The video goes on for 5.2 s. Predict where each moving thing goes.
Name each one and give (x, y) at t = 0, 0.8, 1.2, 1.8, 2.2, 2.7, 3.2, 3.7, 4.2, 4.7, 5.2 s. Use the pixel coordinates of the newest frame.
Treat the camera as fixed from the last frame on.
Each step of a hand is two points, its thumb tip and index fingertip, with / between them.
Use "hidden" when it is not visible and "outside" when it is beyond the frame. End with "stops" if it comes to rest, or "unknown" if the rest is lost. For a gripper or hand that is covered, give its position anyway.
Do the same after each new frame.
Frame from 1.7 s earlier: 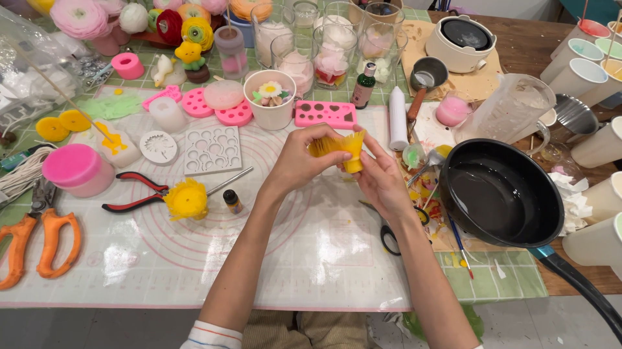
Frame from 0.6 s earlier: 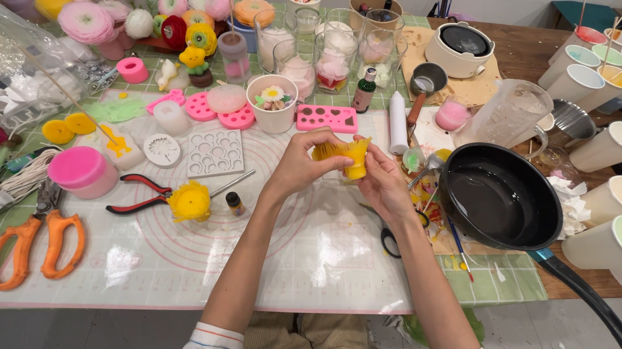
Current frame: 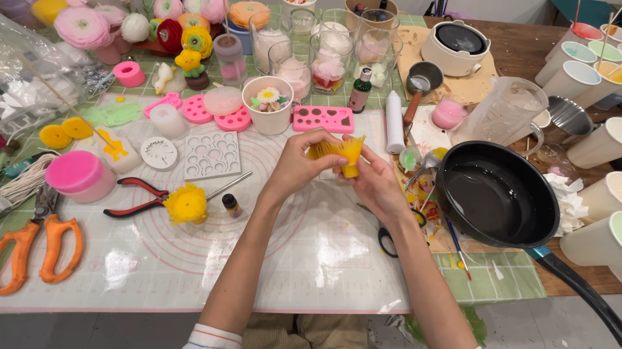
yellow wax flower center with wick: (351, 158) (354, 157) (354, 157) (355, 157) (354, 158) (356, 159) (353, 157) (350, 145) (353, 150) (359, 152) (350, 153)
fringed yellow wax strip: (329, 150) (333, 152) (334, 151) (336, 151) (336, 151) (338, 153) (334, 151) (331, 138) (331, 143) (331, 161) (323, 160)
short yellow wax cylinder: (350, 172) (354, 170) (354, 169) (355, 171) (354, 172) (357, 173) (352, 171) (354, 154) (358, 156) (365, 156) (351, 162)
left hand: (345, 161)/(340, 151) (348, 167)/(343, 146) (347, 165)/(342, 146) (345, 166)/(342, 149) (343, 166)/(344, 148) (345, 167)/(347, 148) (346, 164)/(344, 146) (337, 145)/(339, 139) (339, 142)/(344, 141) (336, 142)/(336, 144) (332, 147)/(332, 144)
right hand: (363, 156)/(345, 138) (362, 157)/(349, 137) (366, 155)/(349, 139) (369, 155)/(349, 138) (367, 158)/(350, 138) (368, 156)/(353, 137) (362, 158)/(345, 145) (352, 167)/(351, 139) (369, 153)/(349, 144) (376, 146)/(354, 143) (357, 167)/(356, 133)

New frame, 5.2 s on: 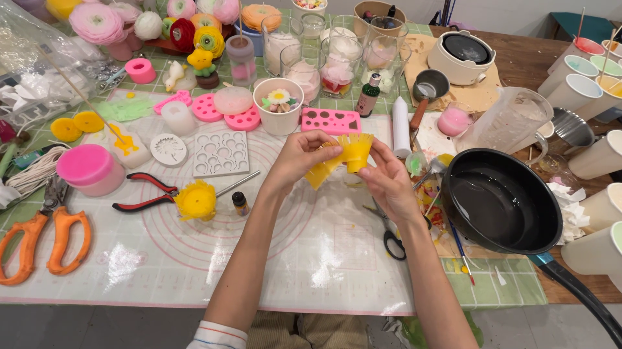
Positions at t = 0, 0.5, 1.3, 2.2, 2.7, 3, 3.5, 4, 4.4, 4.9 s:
yellow wax flower center with wick: (357, 157) (360, 159) (362, 165) (360, 165) (361, 166) (365, 165) (363, 168) (360, 166) (361, 163) (361, 169)
fringed yellow wax strip: (329, 163) (332, 151) (342, 155) (342, 155) (343, 157) (341, 153) (341, 155) (338, 153) (332, 150) (338, 172)
short yellow wax cylinder: (357, 166) (359, 171) (361, 174) (359, 176) (359, 176) (366, 174) (363, 177) (359, 175) (360, 171) (360, 177)
left hand: (338, 150)/(338, 147) (348, 163)/(350, 147) (358, 166)/(350, 152) (357, 169)/(348, 151) (359, 171)/(348, 150) (354, 170)/(357, 137) (356, 172)/(353, 157) (350, 161)/(349, 154) (348, 157)/(347, 153) (351, 166)/(348, 158)
right hand: (363, 171)/(363, 138) (367, 166)/(367, 138) (367, 163)/(359, 142) (367, 162)/(358, 143) (366, 163)/(360, 145) (380, 156)/(363, 146) (375, 159)/(362, 148) (362, 174)/(356, 147) (380, 155)/(364, 145) (374, 163)/(357, 148)

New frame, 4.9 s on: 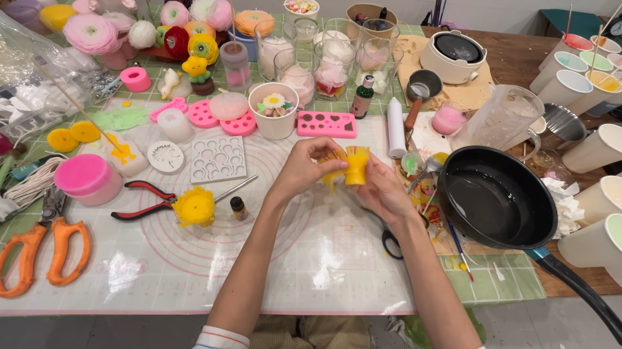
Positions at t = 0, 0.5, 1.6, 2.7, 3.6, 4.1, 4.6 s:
yellow wax flower center with wick: (356, 169) (354, 167) (410, 153) (426, 208) (457, 254) (460, 256) (464, 255)
fringed yellow wax strip: (332, 173) (325, 179) (323, 210) (330, 225) stops
short yellow wax cylinder: (355, 177) (353, 176) (401, 160) (377, 195) (494, 205) (494, 204) (505, 184)
left hand: (346, 166)/(342, 158) (341, 167)/(338, 162) (347, 200)/(341, 200) (373, 207)/(376, 183) (491, 197)/(504, 193) (488, 200)/(501, 196) (497, 186)/(508, 170)
right hand: (368, 162)/(351, 148) (348, 181)/(349, 155) (400, 165)/(407, 135) (441, 213)/(420, 194) (476, 263)/(452, 239) (479, 264)/(456, 241) (484, 265)/(460, 240)

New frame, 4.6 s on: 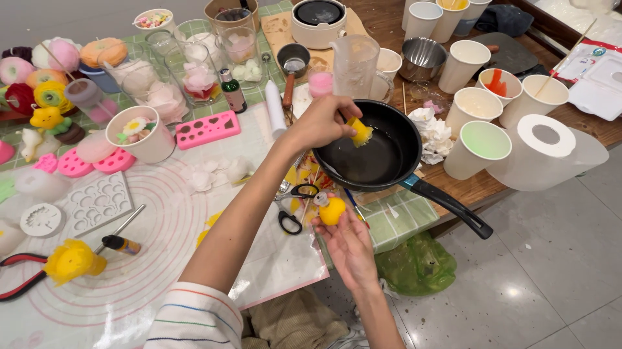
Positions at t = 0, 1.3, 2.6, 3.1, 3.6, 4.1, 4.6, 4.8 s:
yellow wax flower center with wick: (332, 210) (235, 159) (224, 164) (222, 161) (192, 151) (185, 150) (190, 152) (190, 152)
short yellow wax cylinder: (359, 132) (216, 154) (212, 156) (214, 147) (185, 136) (176, 136) (183, 139) (184, 140)
left hand: (352, 136)/(358, 118) (205, 161)/(208, 139) (202, 159)/(202, 145) (205, 158)/(201, 146) (185, 161)/(176, 147) (176, 161)/(160, 145) (180, 163)/(176, 148) (181, 167)/(182, 149)
right hand: (347, 213)/(329, 197) (234, 174)/(237, 144) (227, 170)/(232, 142) (229, 167)/(225, 150) (205, 154)/(195, 140) (199, 155)/(199, 137) (204, 157)/(198, 144) (203, 157)/(196, 143)

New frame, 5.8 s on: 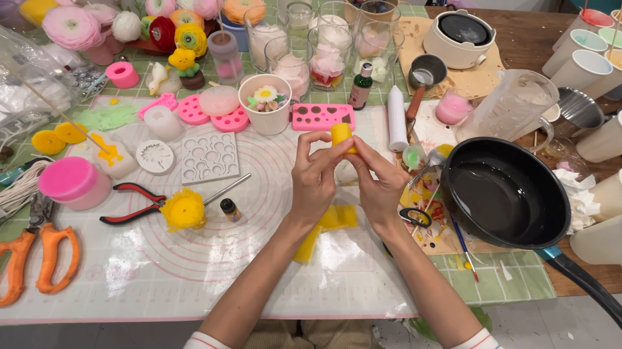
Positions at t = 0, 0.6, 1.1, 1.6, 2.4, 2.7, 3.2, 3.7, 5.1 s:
yellow wax flower center with wick: (344, 146) (341, 146) (337, 146) (360, 138) (349, 150) (351, 149) (347, 146) stops
left hand: (333, 157)/(349, 139) (335, 154)/(344, 136) (335, 148)/(337, 130) (321, 153)/(325, 154) (335, 155)/(348, 142) (332, 155)/(349, 135) (333, 155)/(347, 131) (335, 151)/(342, 133) (338, 151)/(348, 137)
right hand: (352, 154)/(358, 137) (352, 152)/(356, 136) (349, 154)/(353, 131) (369, 142)/(356, 133) (356, 157)/(359, 143) (358, 155)/(363, 140) stops

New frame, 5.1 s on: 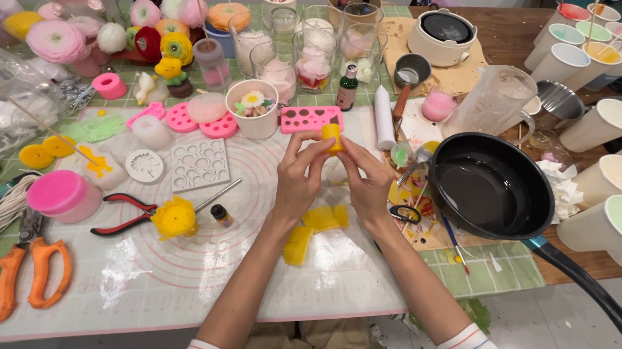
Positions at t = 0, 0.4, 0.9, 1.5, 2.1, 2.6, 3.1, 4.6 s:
yellow wax flower center with wick: (332, 145) (333, 146) (334, 144) (335, 144) (343, 151) (340, 156) (339, 147) (344, 155)
short yellow wax cylinder: (330, 132) (332, 134) (338, 130) (336, 130) (353, 139) (344, 142) (354, 139) (344, 138)
right hand: (342, 153)/(344, 137) (342, 155)/(345, 138) (339, 157)/(347, 132) (341, 155)/(351, 130) (360, 147)/(341, 141) (353, 149)/(331, 146) (350, 154)/(344, 135) (361, 141)/(333, 144)

